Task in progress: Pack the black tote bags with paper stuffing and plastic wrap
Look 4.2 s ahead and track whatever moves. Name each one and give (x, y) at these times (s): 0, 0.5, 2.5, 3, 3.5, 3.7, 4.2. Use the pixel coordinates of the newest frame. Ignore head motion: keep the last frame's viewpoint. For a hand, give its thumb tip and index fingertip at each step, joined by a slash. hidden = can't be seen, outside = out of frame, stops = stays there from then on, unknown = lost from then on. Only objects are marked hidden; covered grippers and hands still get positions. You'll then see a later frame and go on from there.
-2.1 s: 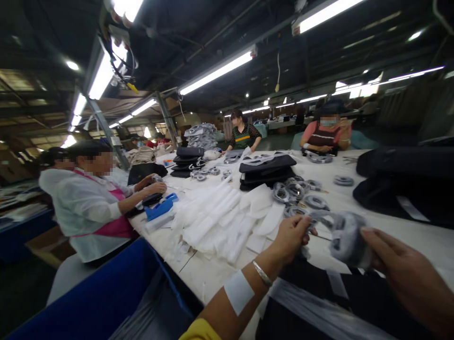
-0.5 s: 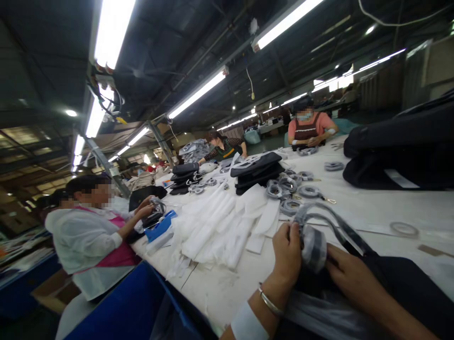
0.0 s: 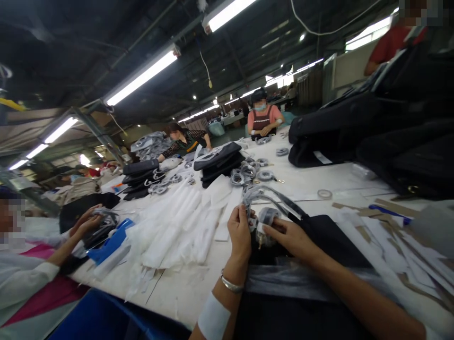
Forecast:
coiled plastic-wrapped strap: (265, 225) (279, 206) (276, 210) stops
white and brown paper strip: hidden hidden hidden hidden (288, 216) (279, 219) hidden
left hand: (245, 206)/(253, 213) (267, 214)/(272, 214) (266, 216)/(266, 208) (265, 216)/(267, 209) (260, 212)/(265, 209) (262, 214)/(266, 208) (266, 217)/(268, 208)
right hand: (262, 227)/(261, 227) (271, 218)/(269, 214) (376, 197)/(383, 192) unknown

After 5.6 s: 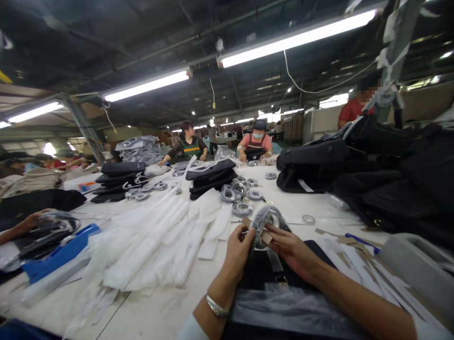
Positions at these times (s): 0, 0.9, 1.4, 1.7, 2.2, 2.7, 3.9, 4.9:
coiled plastic-wrapped strap: (262, 227) (272, 229) (272, 230) (275, 227) (273, 227) (268, 226) (270, 229) (274, 231)
white and brown paper strip: (257, 230) (265, 233) (260, 233) (264, 232) (264, 229) (261, 232) (265, 236) (268, 235)
left hand: (257, 229)/(257, 232) (262, 233)/(262, 229) (262, 235)/(263, 232) (265, 239)/(270, 231) (265, 236)/(264, 226) (264, 236)/(259, 227) (270, 240)/(259, 229) (270, 241)/(262, 231)
right hand: (270, 233)/(261, 227) (266, 232)/(262, 227) (265, 233)/(264, 233) (267, 233)/(267, 232) (269, 231)/(268, 228) (269, 234)/(264, 229) outside (315, 258)/(312, 261)

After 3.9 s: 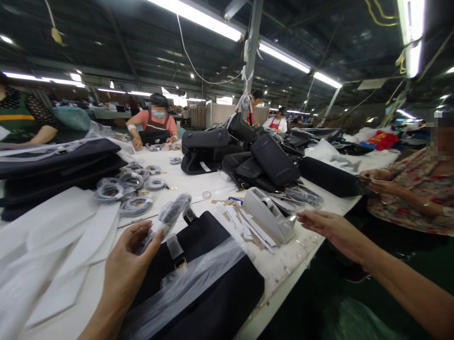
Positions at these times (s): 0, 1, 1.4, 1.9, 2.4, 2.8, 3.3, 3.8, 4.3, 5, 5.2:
coiled plastic-wrapped strap: (167, 217) (177, 216) (181, 216) (181, 218) (179, 217) (176, 215) (176, 215) (178, 195) (169, 204) stops
white and brown paper strip: (159, 228) (166, 224) (167, 224) (168, 224) (168, 225) (165, 222) (164, 225) (164, 193) (162, 196) (158, 199) (158, 199)
short brown paper piece: hidden hidden hidden hidden hidden hidden hidden hidden hidden (18, 294) outside
left hand: (163, 231)/(152, 223) (163, 232)/(154, 224) (161, 234)/(154, 227) (161, 236)/(153, 227) (161, 236)/(153, 227) (160, 234)/(150, 227) (161, 233)/(152, 226) (130, 227)/(133, 215) (23, 301)/(43, 292) (38, 271)/(20, 281) outside
right hand: (305, 212)/(299, 214) (202, 229)/(201, 232) (163, 227)/(168, 237) (166, 236)/(167, 236) (163, 234)/(167, 229) (168, 230)/(166, 227) (164, 230)/(159, 224) (170, 186)/(169, 195) (133, 220)/(124, 214) (141, 242)/(126, 247) (131, 235)/(120, 233)

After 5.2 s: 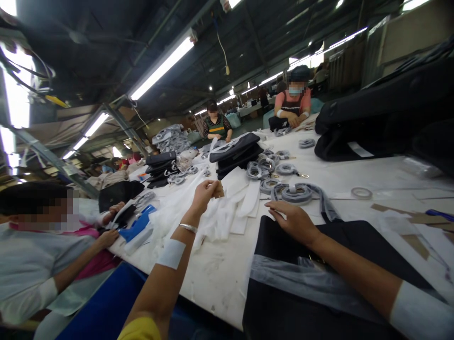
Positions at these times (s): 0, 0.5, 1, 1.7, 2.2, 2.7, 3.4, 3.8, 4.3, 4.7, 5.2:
short brown paper piece: (218, 190) (269, 185) (286, 202) (275, 197) (276, 188) (284, 180) (281, 196) (280, 203) (270, 204) (272, 205) (275, 206)
left hand: (222, 182)/(220, 187) (270, 172)/(267, 177) (290, 203)/(288, 201) (263, 177)/(263, 182) (280, 170)/(279, 177) (285, 168)/(284, 173) (277, 215)/(275, 214) (283, 211)/(284, 206) (262, 200)/(264, 197) (271, 204)/(268, 190) (282, 208)/(280, 191)
right hand: (272, 211)/(264, 206) (273, 203)/(268, 198) (289, 190)/(282, 189) (296, 189)/(288, 193) (278, 204)/(274, 187) (282, 202)/(284, 176) (291, 207)/(296, 215) (285, 210)/(286, 219) (280, 201)/(278, 204) (279, 205)/(273, 198) (279, 207)/(273, 204)

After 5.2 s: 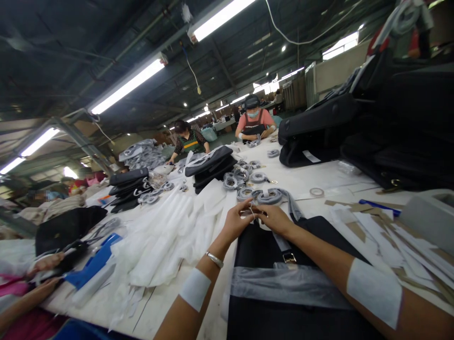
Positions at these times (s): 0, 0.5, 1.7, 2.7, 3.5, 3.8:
black tote bag with plastic band: (297, 286) (297, 286) (297, 286) (297, 286) (297, 286) (305, 294)
short brown paper piece: (250, 213) (249, 213) (245, 210) (223, 235) (229, 241) (229, 241)
left hand: (256, 215)/(253, 198) (243, 221)/(246, 200) (245, 220)/(243, 194) (222, 235)/(216, 227) (223, 266)/(229, 269) (233, 269)/(234, 264)
right hand: (254, 214)/(249, 212) (258, 200)/(252, 201) (252, 207)/(250, 201) (258, 212)/(255, 209) (358, 241)/(353, 234) (377, 271)/(378, 263)

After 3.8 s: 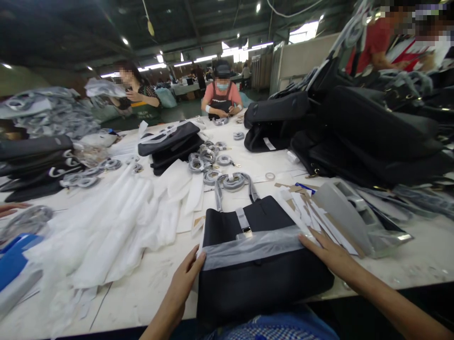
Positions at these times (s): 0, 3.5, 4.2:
plain black tote bag: hidden (406, 22) (269, 129)
left hand: (204, 250)/(203, 243) (223, 230)/(230, 221) (214, 226)/(221, 212)
right hand: (300, 234)/(300, 226) outside (325, 124)/(321, 107)

